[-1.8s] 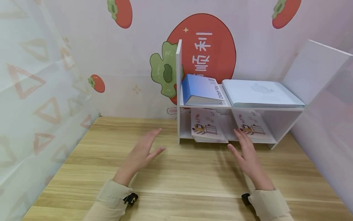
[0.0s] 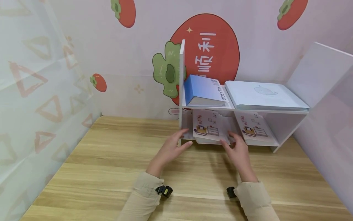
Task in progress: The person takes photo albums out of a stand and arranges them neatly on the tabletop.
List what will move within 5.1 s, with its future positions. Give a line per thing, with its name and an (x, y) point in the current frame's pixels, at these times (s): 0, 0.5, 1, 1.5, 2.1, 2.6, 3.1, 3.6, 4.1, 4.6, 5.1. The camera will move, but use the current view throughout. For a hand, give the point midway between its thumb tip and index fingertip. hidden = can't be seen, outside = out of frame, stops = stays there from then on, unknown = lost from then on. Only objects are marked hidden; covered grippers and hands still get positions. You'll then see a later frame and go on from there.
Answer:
stack of white illustrated photo albums: (208, 126) (209, 126) (208, 128) (208, 128) (209, 129) (209, 130) (208, 131) (207, 133) (207, 135) (210, 137) (210, 139)
left hand: (191, 136) (195, 137) (194, 140) (194, 140) (194, 139) (194, 140) (193, 140) (193, 142) stops
right hand: (226, 136) (224, 138) (223, 140) (225, 140) (226, 140) (225, 142) (224, 142) (224, 143) (223, 144) stops

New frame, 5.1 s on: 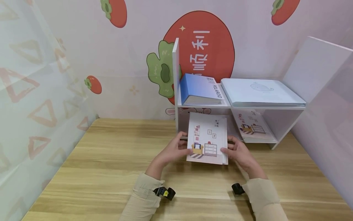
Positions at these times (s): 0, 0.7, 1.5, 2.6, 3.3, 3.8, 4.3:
stack of white illustrated photo albums: (207, 138) (207, 142) (199, 145) (184, 145) (170, 149) (155, 151) (142, 153)
left hand: (192, 144) (191, 147) (182, 152) (164, 153) (150, 156) (134, 159) (121, 161)
right hand: (223, 145) (223, 147) (215, 149) (198, 149) (184, 152) (170, 154) (157, 156)

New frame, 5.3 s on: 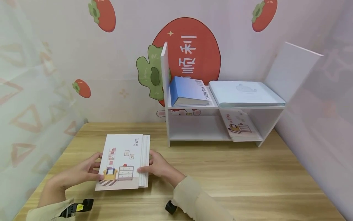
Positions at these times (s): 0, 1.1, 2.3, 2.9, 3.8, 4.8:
left hand: (105, 170) (106, 172) (105, 172) (106, 173) (104, 173) (104, 160)
right hand: (138, 164) (137, 167) (139, 163) (140, 163) (140, 167) (150, 162)

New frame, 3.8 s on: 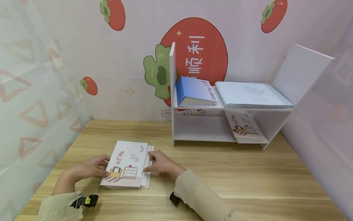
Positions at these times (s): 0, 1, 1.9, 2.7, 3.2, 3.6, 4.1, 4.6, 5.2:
left hand: (110, 170) (110, 157) (124, 150) (145, 148) (157, 146) (167, 146) (178, 146) (191, 146) (205, 144)
right hand: (144, 165) (155, 160) (172, 150) (194, 138) (206, 132) (215, 129) (232, 124) (247, 126) (258, 128)

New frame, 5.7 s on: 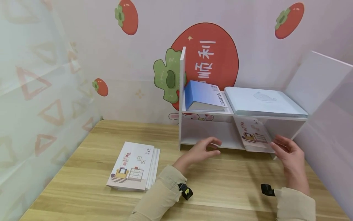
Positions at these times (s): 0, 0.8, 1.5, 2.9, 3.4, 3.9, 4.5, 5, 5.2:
stack of white illustrated photo albums: (254, 134) (254, 134) (255, 134) (256, 136) (257, 136) (256, 136) (257, 139) stops
left hand: (222, 148) (236, 148) (244, 146) (244, 144) (245, 144) (244, 145) (241, 146) (241, 152) (241, 154)
right hand: (275, 141) (274, 145) (272, 146) (275, 148) (275, 150) (276, 151) (275, 152) (273, 155) (272, 155)

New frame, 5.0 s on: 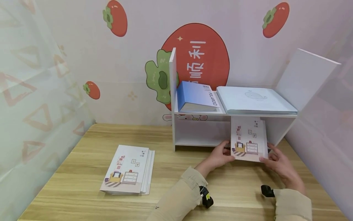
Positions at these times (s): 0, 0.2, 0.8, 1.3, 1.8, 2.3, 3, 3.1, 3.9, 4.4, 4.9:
stack of white illustrated photo albums: (249, 139) (247, 140) (246, 142) (247, 143) (249, 145) (251, 148) (251, 149) (250, 150) (236, 154) (226, 152) (218, 153)
left hand: (235, 151) (235, 152) (233, 154) (232, 155) (233, 156) (231, 157) (229, 160) (228, 161) (217, 160) (208, 159) (199, 161)
right hand: (266, 152) (266, 152) (264, 154) (264, 155) (264, 157) (263, 158) (267, 159) (266, 159) (253, 160) (243, 159) (234, 158)

